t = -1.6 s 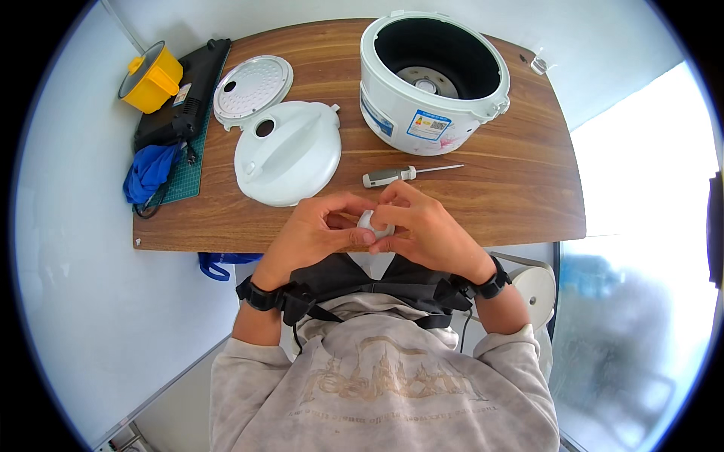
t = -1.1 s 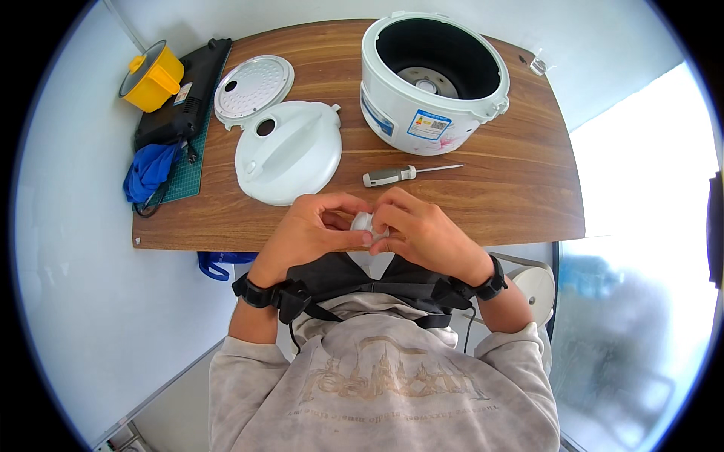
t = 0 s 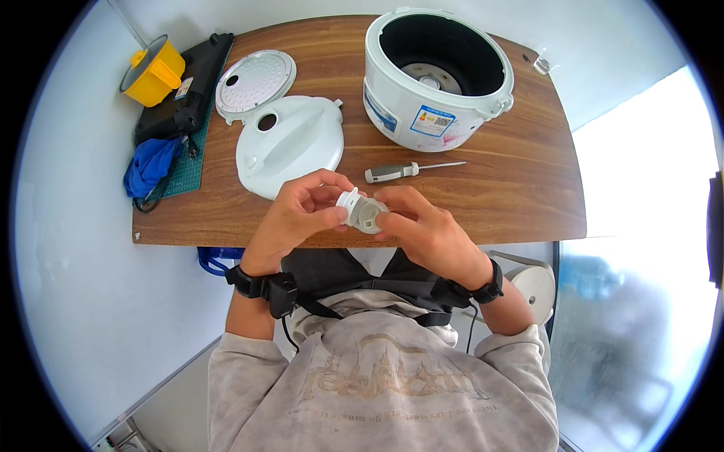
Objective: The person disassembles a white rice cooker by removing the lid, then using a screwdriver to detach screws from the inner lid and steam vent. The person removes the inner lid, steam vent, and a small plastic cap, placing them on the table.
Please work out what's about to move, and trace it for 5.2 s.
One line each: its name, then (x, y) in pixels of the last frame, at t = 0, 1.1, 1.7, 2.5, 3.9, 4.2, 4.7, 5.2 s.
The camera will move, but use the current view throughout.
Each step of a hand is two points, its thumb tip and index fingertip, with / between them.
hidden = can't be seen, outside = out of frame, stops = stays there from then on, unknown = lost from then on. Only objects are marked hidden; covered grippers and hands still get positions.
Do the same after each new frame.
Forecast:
small round white steam vent base: (348, 206) (342, 214) (337, 216) (337, 213) (227, 186) (218, 164) (221, 162) (213, 160)
round white steam vent cap: (369, 215) (375, 208) (369, 206) (372, 209) (251, 152) (229, 141) (231, 140) (223, 139)
left hand: (346, 211)/(352, 189) (361, 204)/(370, 197) (361, 211)/(367, 210) (355, 211)/(359, 217) (226, 179)/(226, 173) (213, 158)/(213, 158) (214, 158)/(213, 161) (196, 138)/(196, 141)
right hand: (381, 236)/(385, 225) (376, 230)/(379, 212) (376, 220)/(380, 208) (381, 227)/(386, 213) (258, 145)/(257, 139) (233, 134)/(238, 127) (237, 132)/(241, 125) (245, 128)/(249, 122)

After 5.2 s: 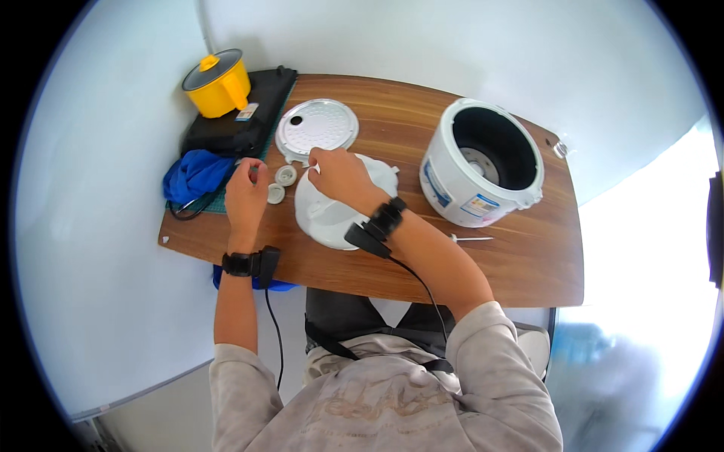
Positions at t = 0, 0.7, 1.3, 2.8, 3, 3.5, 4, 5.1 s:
white rice cooker body: (481, 163) (481, 163) (481, 163) (476, 175) stops
white plastic hinge cover: hidden hidden hidden (492, 188) (499, 181) (550, 164) (469, 239) (271, 231)
left hand: (263, 166)/(259, 168) (461, 193)/(477, 167) (460, 202)/(473, 179) (457, 222)/(466, 202) (452, 227)/(464, 204) (448, 219)/(456, 197) (423, 235)/(434, 225) (254, 228)/(250, 213)
right hand: (313, 171)/(316, 166) (547, 194)/(545, 183) (487, 185)/(466, 180) (482, 185)/(479, 195) (491, 175)/(488, 184) (554, 174)/(536, 163) (473, 280)/(470, 260) (465, 276)/(458, 263)

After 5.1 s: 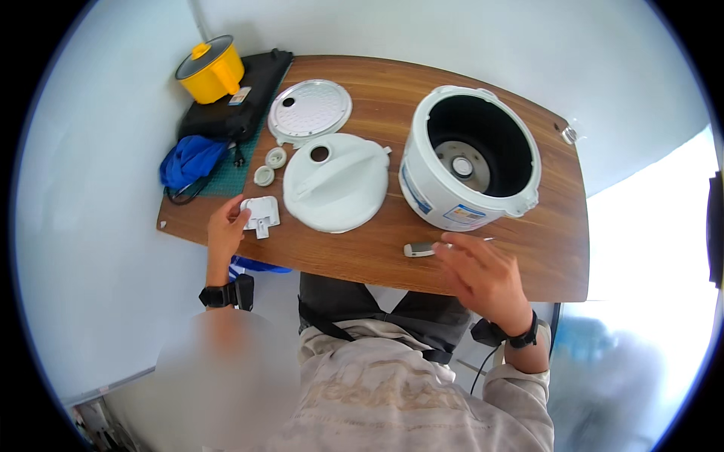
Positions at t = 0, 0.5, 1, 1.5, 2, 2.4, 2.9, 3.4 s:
white rice cooker body: (469, 158) (469, 158) (466, 160) (465, 159) (480, 174) (477, 177) (473, 174) (466, 151)
left hand: (247, 210)/(243, 196) (246, 206)/(246, 198) (346, 167)/(345, 152) (418, 137)/(411, 137) (421, 201)/(398, 137) (419, 203)/(406, 147) (414, 196)/(398, 145) (417, 183)/(408, 149)
right hand: (449, 265)/(440, 251) (546, 152)/(536, 156) (515, 164)/(517, 155) (522, 167)/(522, 147) (537, 213)/(564, 168) (532, 217)/(558, 174) (526, 209)/(555, 169) (514, 196)/(541, 159)

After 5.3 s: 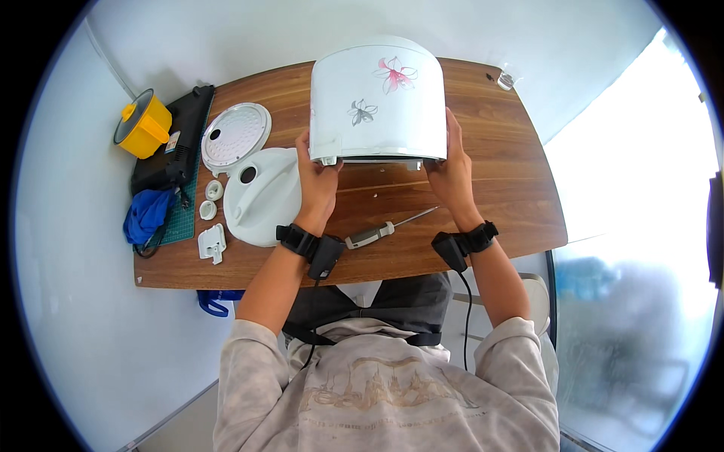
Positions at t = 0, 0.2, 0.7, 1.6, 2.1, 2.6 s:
white rice cooker body: (378, 103) (377, 101) (375, 94) (373, 86) (371, 91) (369, 92)
left hand: (338, 161)/(319, 132) (338, 166)/(320, 129) (336, 154)/(323, 126) (322, 96)/(302, 86) (309, 90)/(310, 90) (352, 199)/(354, 193)
right hand: (428, 156)/(448, 108) (430, 155)/(449, 106) (430, 148)/(447, 98) (427, 92)/(428, 98) (424, 77)/(425, 98) (417, 70)/(422, 92)

